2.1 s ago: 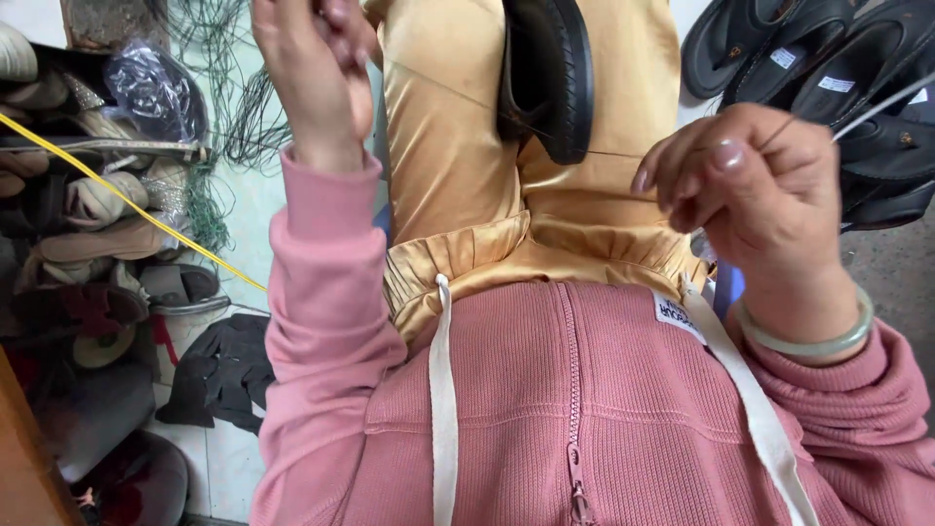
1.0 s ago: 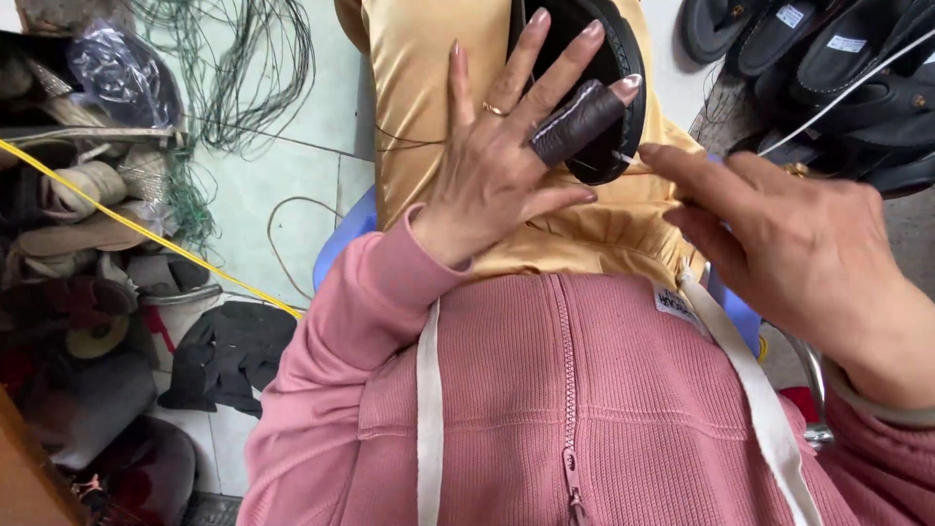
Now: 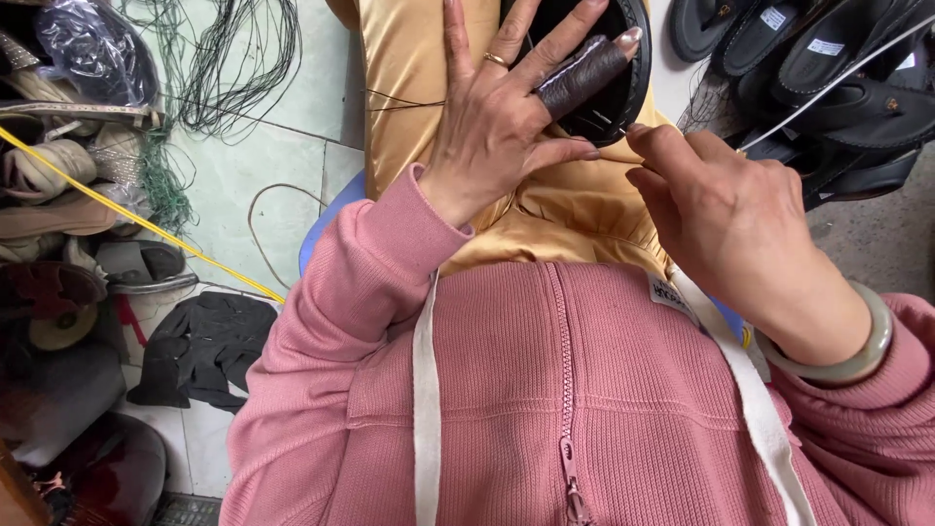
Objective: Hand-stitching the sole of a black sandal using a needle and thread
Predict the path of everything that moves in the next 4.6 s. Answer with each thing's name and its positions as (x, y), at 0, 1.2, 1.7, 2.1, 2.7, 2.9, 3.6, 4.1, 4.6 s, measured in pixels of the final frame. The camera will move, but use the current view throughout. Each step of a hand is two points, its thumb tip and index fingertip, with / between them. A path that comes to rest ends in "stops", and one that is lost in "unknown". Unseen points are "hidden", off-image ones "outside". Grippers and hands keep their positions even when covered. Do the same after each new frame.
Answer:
black sandal: (592, 51) (568, 66) (527, 28) stops
brass-handled stitching awl: (657, 149) (742, 209) (750, 198) (668, 129) (650, 159) (632, 197) (679, 130) (684, 156) (708, 85)
dark stitching thread: (406, 104) (649, 171) (468, 48) (601, 167) (603, 139) (595, 183) (620, 111) (592, 135) (427, 64)
left hand: (606, 154)/(623, 46) (597, 161)/(591, 124) (421, 16)/(389, 27) (581, 171)/(593, 79) (581, 159)/(584, 75) (593, 244)/(620, 187) (510, 133)/(526, 70) (501, 121)/(514, 135) outside
right hand: (640, 177)/(645, 140) (777, 235)/(728, 176) (682, 228)/(708, 191) (645, 122)/(632, 147) (629, 138)/(626, 179) (595, 184)/(543, 144) (645, 118)/(634, 63) (612, 152)/(632, 164) (684, 84)/(691, 134)

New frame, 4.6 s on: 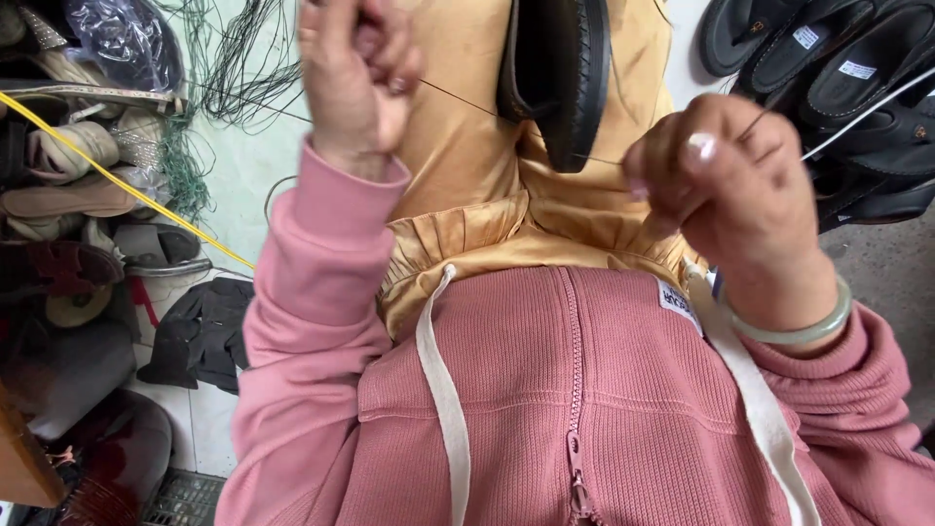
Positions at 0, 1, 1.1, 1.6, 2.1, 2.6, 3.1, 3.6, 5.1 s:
black sandal: (557, 70) (573, 106) (566, 100) (589, 101) (595, 93) (569, 114) (581, 103) stops
brass-handled stitching awl: (739, 140) (676, 141) (714, 129) (677, 190) (662, 180) (665, 185) (726, 215) (776, 207) (733, 168)
dark stitching thread: (467, 102) (439, 173) (489, 164) (415, 145) (415, 145) (389, 173) (657, 187) (654, 188) (650, 166)
left hand: outside/(355, 16) (539, 225)/(537, 172) (442, 180)/(446, 173) (611, 206)/(608, 82) (624, 187)/(641, 84) (550, 238)/(556, 228) (603, 186)/(622, 133) (442, 46)/(417, 61) (462, 179)/(496, 171)
right hand: (716, 139)/(718, 182) (631, 141)/(634, 65) (672, 157)/(678, 96) (680, 216)/(639, 159) (646, 194)/(652, 162) (641, 195)/(654, 152) (741, 228)/(691, 162) (709, 240)/(732, 212) (704, 134)/(703, 92)

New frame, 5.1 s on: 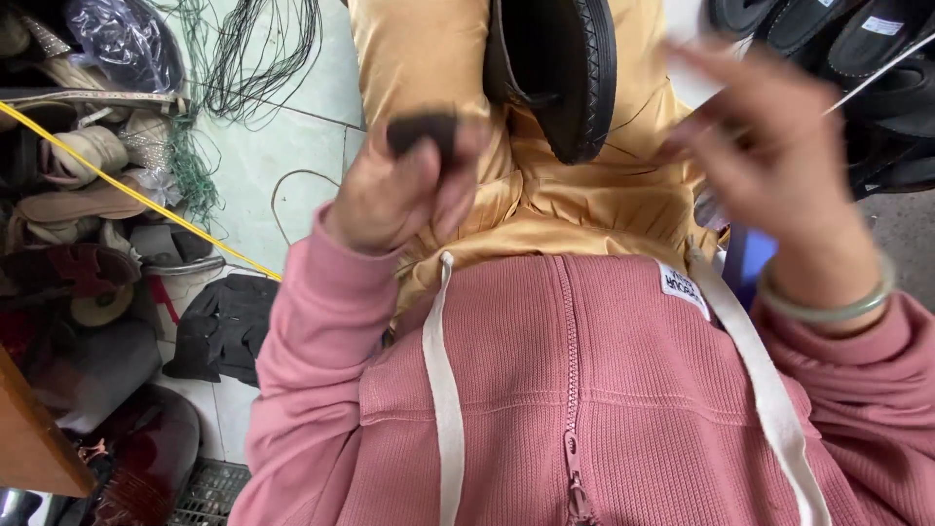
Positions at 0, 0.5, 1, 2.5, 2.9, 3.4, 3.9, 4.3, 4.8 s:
black sandal: (552, 66) (552, 66) hidden (578, 103) (551, 117) (559, 108) stops
brass-handled stitching awl: (730, 139) (778, 137) hidden (662, 200) (640, 199) (634, 202) (747, 230) (756, 232) (740, 205)
dark stitching thread: (636, 139) (432, 80) (330, 129) (405, 159) (400, 165) (570, 176) (653, 194) (491, 116) (509, 174)
left hand: (433, 162)/(472, 152) outside (66, 72)/(73, 52) (602, 200)/(618, 91) (560, 199)/(538, 159) (567, 201)/(559, 115) (591, 181)/(580, 145) (442, 73)/(422, 78) (593, 299)/(591, 283)
right hand: (699, 103)/(695, 58) (730, 130)/(739, 189) unknown

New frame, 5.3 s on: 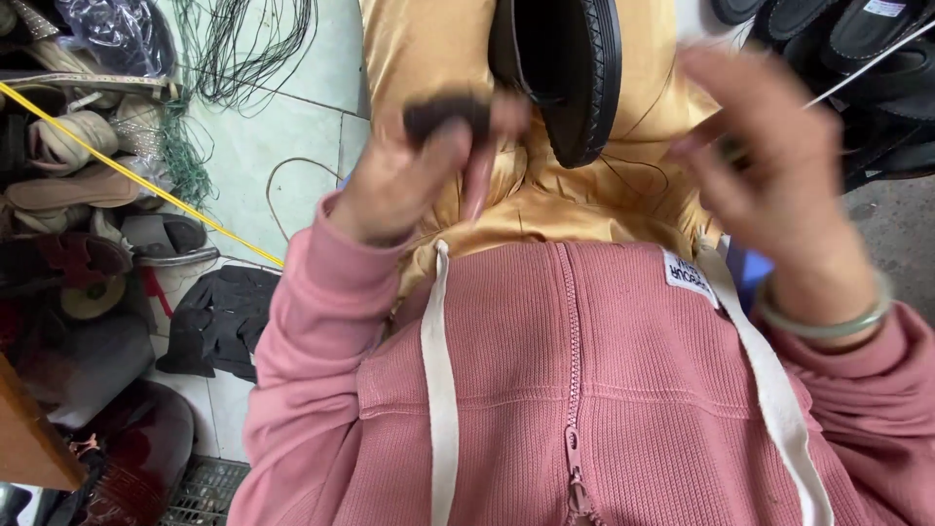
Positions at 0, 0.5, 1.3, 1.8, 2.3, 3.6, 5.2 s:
brass-handled stitching awl: (730, 150) (774, 146) (667, 150) (652, 147) (647, 149) hidden (828, 158)
dark stitching thread: (636, 161) (439, 44) (384, 107) (384, 107) (410, 128) (490, 72) (640, 136)
left hand: (467, 141)/(503, 117) (507, 41)/(491, 62) (575, 175)/(544, 34) (594, 153)/(583, 68) (572, 146)/(544, 131) (624, 251)/(643, 214) unknown
right hand: (688, 137)/(689, 68) (725, 143)/(727, 197) (665, 171)/(625, 113) (638, 164)/(651, 127) (631, 158)/(627, 95) (661, 201)/(601, 146) (741, 134)/(729, 156)

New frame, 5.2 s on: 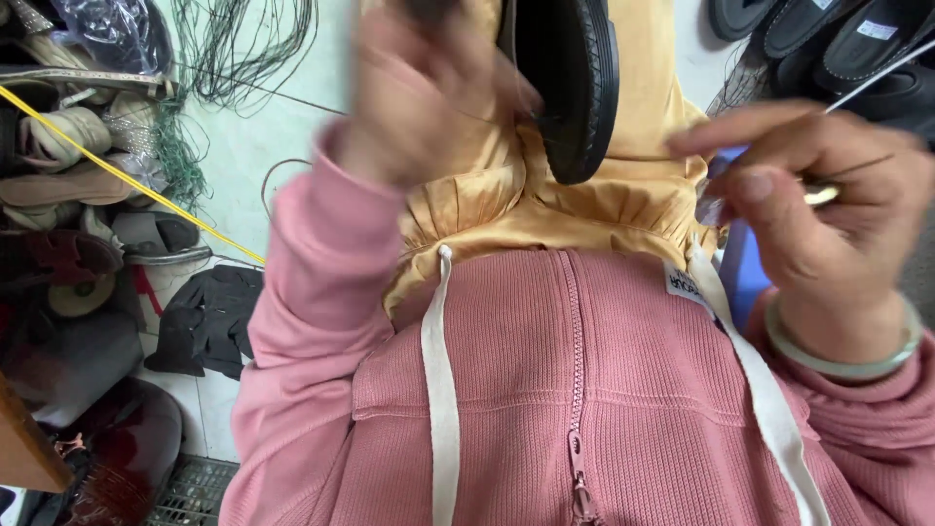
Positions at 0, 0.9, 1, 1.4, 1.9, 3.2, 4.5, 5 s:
black sandal: (562, 80) (578, 68) (582, 69) (552, 96) (552, 96) (565, 93) (560, 89) (554, 87)
brass-handled stitching awl: (818, 190) (703, 161) (671, 153) (612, 200) (623, 195) (662, 187) (870, 152) (796, 185)
dark stitching thread: (636, 158) (403, 127) (403, 127) (397, 135) (402, 151) (574, 169) (658, 130) (641, 166)
right hand: (734, 163)/(722, 181) (685, 175)/(642, 123) (653, 167)/(650, 122) (600, 214)/(622, 195) (609, 204)/(634, 192) (644, 198)/(622, 136) (798, 135)/(831, 69) (734, 167)/(722, 211)

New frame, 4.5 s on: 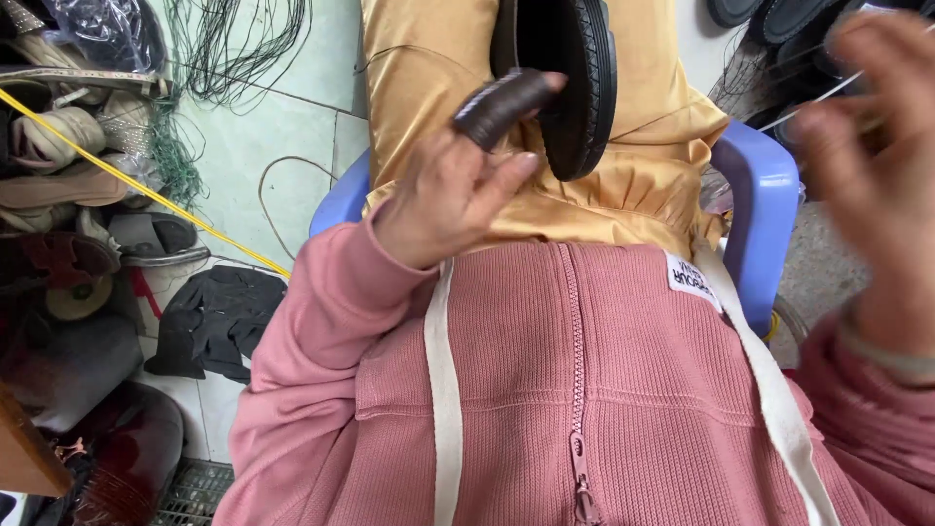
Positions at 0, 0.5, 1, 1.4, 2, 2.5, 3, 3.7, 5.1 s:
brass-handled stitching awl: (874, 131) (800, 165) (834, 166) (657, 153) (672, 148) (642, 153) (713, 180) (688, 160) (823, 143)
dark stitching thread: (657, 117) (641, 152) (661, 140) (442, 126) (403, 111) (444, 138) (651, 156) (614, 150) (666, 137)
left hand: (529, 167)/(515, 103) outside (598, 184)/(550, 160) (365, 79)/(300, 33) (588, 176)/(601, 44) (546, 229)/(548, 208) (582, 173)/(555, 147) (536, 152)/(492, 118) (595, 187)/(578, 92)
right hand: (800, 117)/(832, 48) (736, 148)/(724, 195) (758, 151)/(771, 142) (658, 177)/(617, 123) (647, 172)/(633, 129) (625, 170)/(640, 129) (726, 192)/(671, 122) (634, 152)/(648, 165) (738, 118)/(747, 131)

